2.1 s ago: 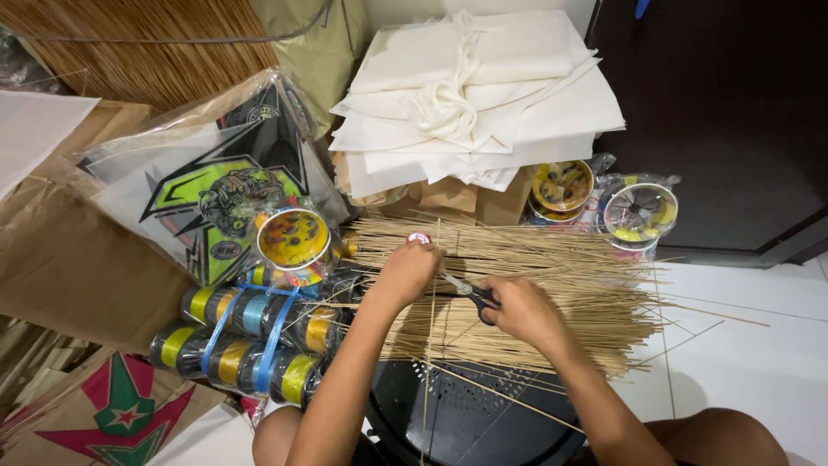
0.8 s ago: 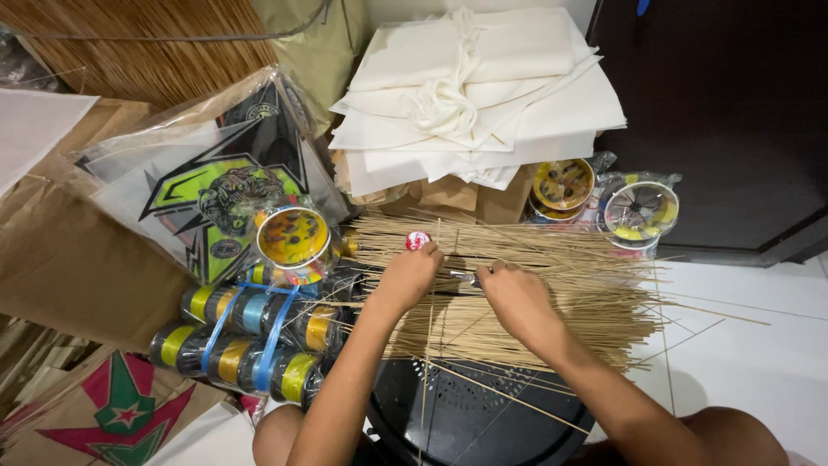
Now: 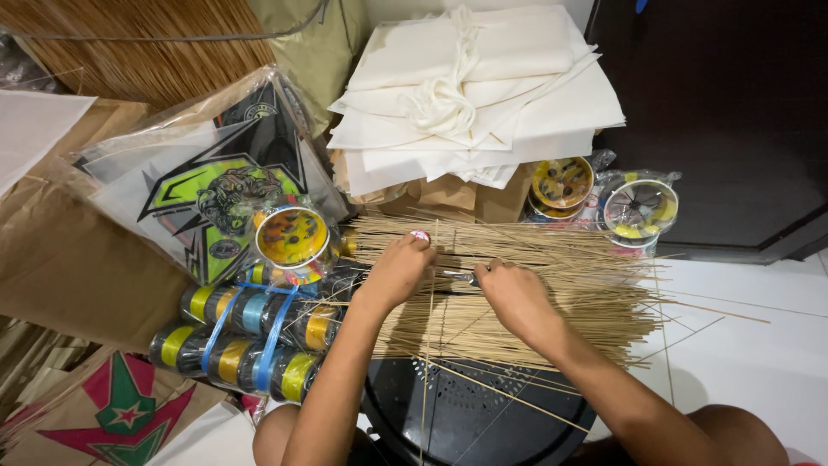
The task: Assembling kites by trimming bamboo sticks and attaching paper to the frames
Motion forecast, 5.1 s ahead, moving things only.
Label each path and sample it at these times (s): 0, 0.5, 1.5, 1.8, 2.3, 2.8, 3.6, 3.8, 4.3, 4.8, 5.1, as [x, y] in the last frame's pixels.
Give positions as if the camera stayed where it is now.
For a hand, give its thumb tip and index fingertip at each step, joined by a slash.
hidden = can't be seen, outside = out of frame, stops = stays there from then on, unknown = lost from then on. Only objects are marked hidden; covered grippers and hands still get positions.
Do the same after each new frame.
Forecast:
black and orange scissors: [468, 277] [467, 279] [467, 277] [468, 278] [472, 284] [463, 288] [453, 287] [454, 287] [450, 287] [473, 263] [519, 248]
left hand: [427, 266]/[432, 266] [429, 265]/[429, 266] [423, 266]/[428, 261] [424, 267]/[427, 264] [421, 264]/[426, 263] [419, 266]/[427, 262] [422, 266]/[427, 264] [421, 266]/[427, 264] [426, 263]/[430, 263] [409, 281]/[409, 283] [419, 308]/[413, 308]
right hand: [500, 284]/[488, 281] [500, 284]/[486, 280] [497, 285]/[487, 280] [495, 286]/[487, 280] [493, 303]/[490, 282] [476, 310]/[474, 287] [464, 306]/[462, 284] [467, 303]/[462, 286] [458, 306]/[457, 284] [481, 290]/[484, 269] [520, 271]/[528, 251]

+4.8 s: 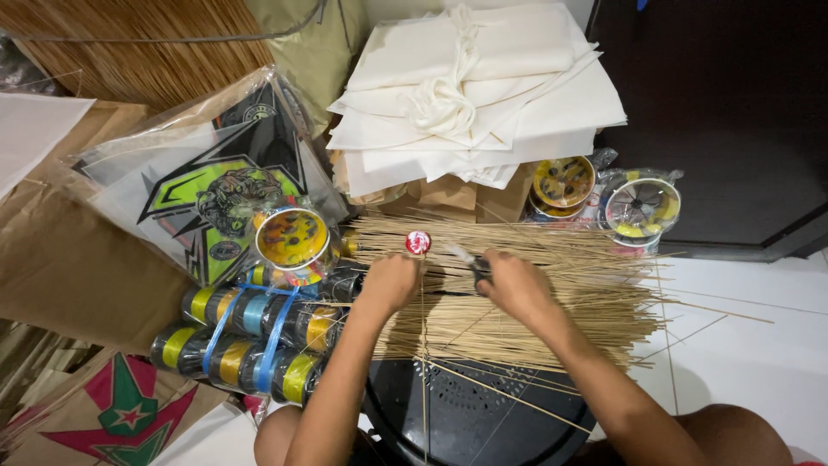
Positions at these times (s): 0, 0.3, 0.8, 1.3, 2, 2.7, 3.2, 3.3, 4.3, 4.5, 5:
black and orange scissors: [475, 263] [521, 247] [559, 251] [578, 262] [597, 317] [631, 304] [641, 307] [647, 304] [687, 280] [680, 270] [604, 294]
crossed bamboo kite frame: [424, 326] [425, 326] [423, 323] [434, 323] [441, 326] [456, 326] [477, 326] [480, 324] [474, 294] [442, 256] [386, 237]
left hand: [410, 280]/[410, 283] [420, 308]/[415, 308] [426, 282]/[422, 284] [438, 287]/[435, 287] [440, 284]/[439, 287] [455, 283]/[454, 285] [473, 287]/[474, 288] [479, 291]/[479, 290] [466, 243]/[465, 247] [427, 222]/[430, 226] [356, 214]/[355, 216]
right hand: [482, 289]/[485, 268] [522, 271]/[530, 251] [559, 271]/[567, 250] [576, 282]/[587, 263] [608, 342]/[602, 312] [629, 325]/[639, 301] [640, 330]/[649, 305] [645, 328]/[655, 305] [672, 298]/[679, 278] [657, 289]/[666, 264] [589, 319]/[592, 284]

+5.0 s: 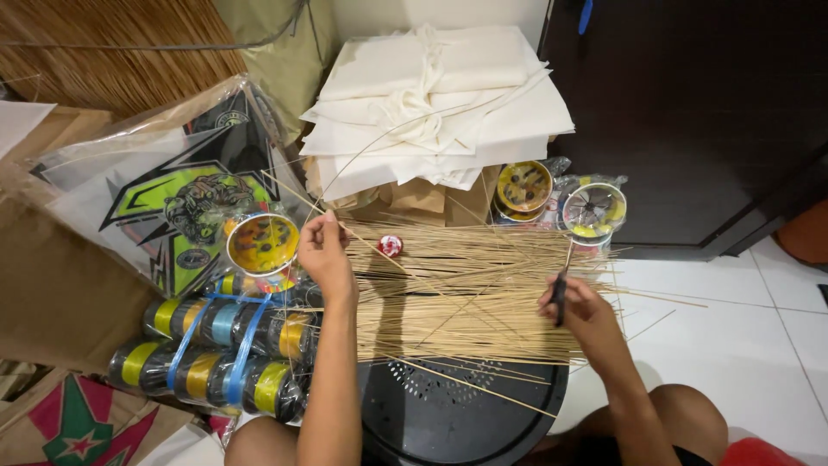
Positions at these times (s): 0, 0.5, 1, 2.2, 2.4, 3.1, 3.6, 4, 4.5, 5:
black and orange scissors: [561, 285] [557, 290] [575, 283] [585, 262] [557, 280] [500, 280] [486, 291] [477, 286] stops
crossed bamboo kite frame: [360, 238] [369, 242] [379, 240] [411, 258] [406, 256] [394, 302] [393, 320] [389, 329] [393, 341] [394, 338]
left hand: [330, 216]/[329, 219] [340, 214]/[343, 219] [370, 213]/[373, 217] [426, 240]/[428, 245] [417, 244]/[420, 245] [411, 294]/[411, 294] [415, 307]/[413, 308] [410, 307]/[410, 307] [420, 315]/[420, 314] [420, 309]/[419, 309]
right hand: [549, 308]/[550, 277] [543, 309]/[540, 289] [560, 302]/[555, 283] [570, 283]/[570, 267] [551, 295]/[553, 264] [513, 299]/[516, 281] [503, 308]/[501, 296] [517, 253]/[521, 241] [504, 251]/[501, 249] [421, 243]/[413, 242]

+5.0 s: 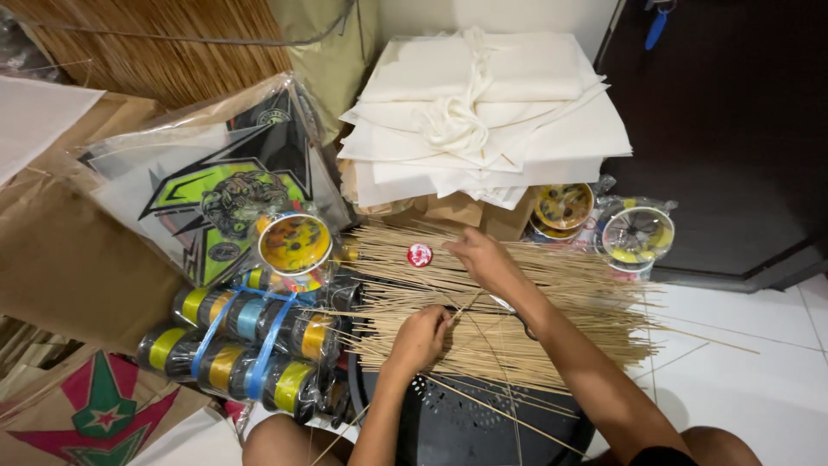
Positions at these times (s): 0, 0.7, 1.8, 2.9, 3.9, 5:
black and orange scissors: [505, 306] [505, 306] [503, 110] stops
left hand: [449, 325]/[448, 324] [450, 320]/[447, 326] [447, 319]/[446, 326] [445, 321]/[446, 323] [447, 322]/[448, 324] [588, 347]/[595, 311]
right hand: [456, 257]/[448, 255] [467, 247]/[458, 239] [515, 106]/[526, 70] [509, 336]/[506, 334] [515, 327]/[512, 325] [646, 291]/[638, 287]

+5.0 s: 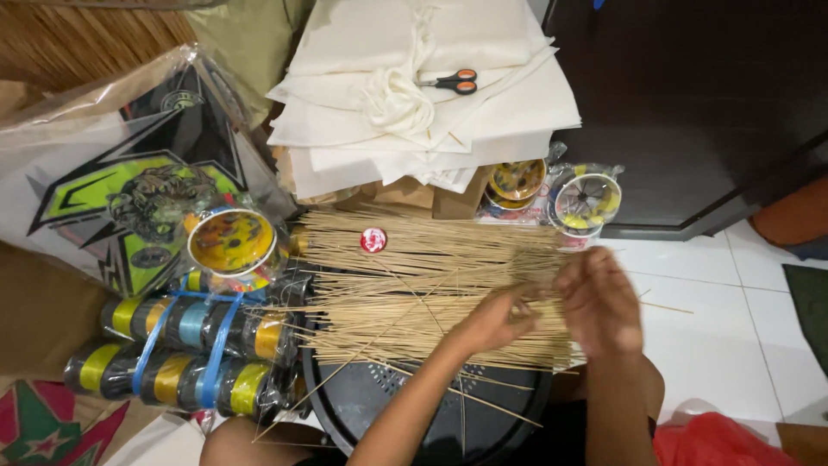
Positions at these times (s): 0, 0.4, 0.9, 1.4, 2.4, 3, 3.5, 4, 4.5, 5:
left hand: [547, 325]/[552, 287] [574, 276]/[576, 272] [556, 311]/[561, 308] [547, 307]/[549, 304] [608, 287]/[613, 290] [599, 285]/[608, 267] [573, 332]/[575, 304] [573, 334]/[575, 307] [596, 311]/[585, 270] [546, 282]/[544, 269]
right hand: [600, 266]/[592, 262] [575, 293]/[573, 283] [599, 294]/[591, 296] [709, 295]/[697, 289] [779, 294]/[761, 286] [679, 285]/[662, 287] [591, 308]/[589, 305] [609, 292]/[603, 286] [634, 287]/[625, 279] [553, 286]/[553, 276]

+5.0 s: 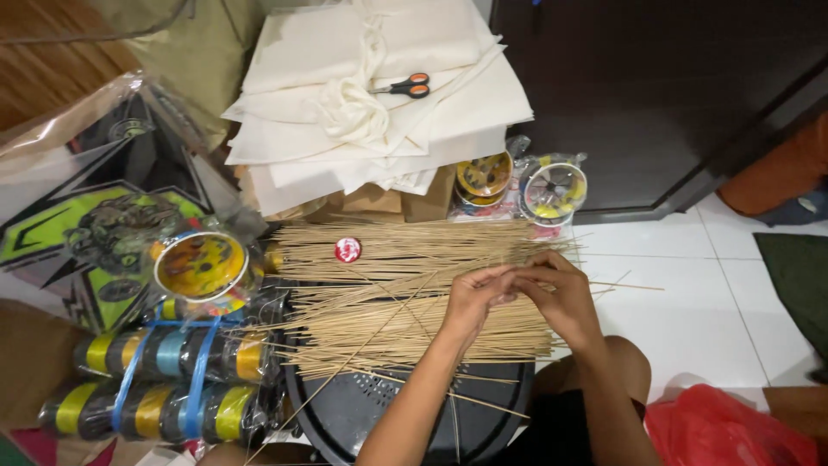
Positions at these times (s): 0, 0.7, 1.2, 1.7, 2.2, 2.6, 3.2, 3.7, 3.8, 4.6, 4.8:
crossed bamboo kite frame: [373, 337] [373, 337] [373, 337] [373, 337] [359, 358] [361, 360] [379, 349] [376, 347] [363, 344] [416, 333] [414, 335]
left hand: [512, 278]/[509, 266] [449, 272]/[457, 264] [407, 276]/[416, 265] [400, 298]/[403, 283] [369, 359]/[364, 340] [359, 357]/[361, 341] [376, 351]/[382, 337] [363, 353]/[364, 347] [351, 355]/[353, 346] [398, 354]/[400, 344] [395, 357]/[396, 354]
right hand: [516, 281]/[514, 272] [464, 277]/[454, 271] [496, 195]/[512, 148] [484, 225]/[505, 185] [432, 319]/[434, 314] [424, 340]/[430, 338] [451, 329]/[457, 333] [431, 331]/[436, 335] [419, 331]/[424, 333] [481, 317]/[483, 317] [476, 321]/[477, 320]

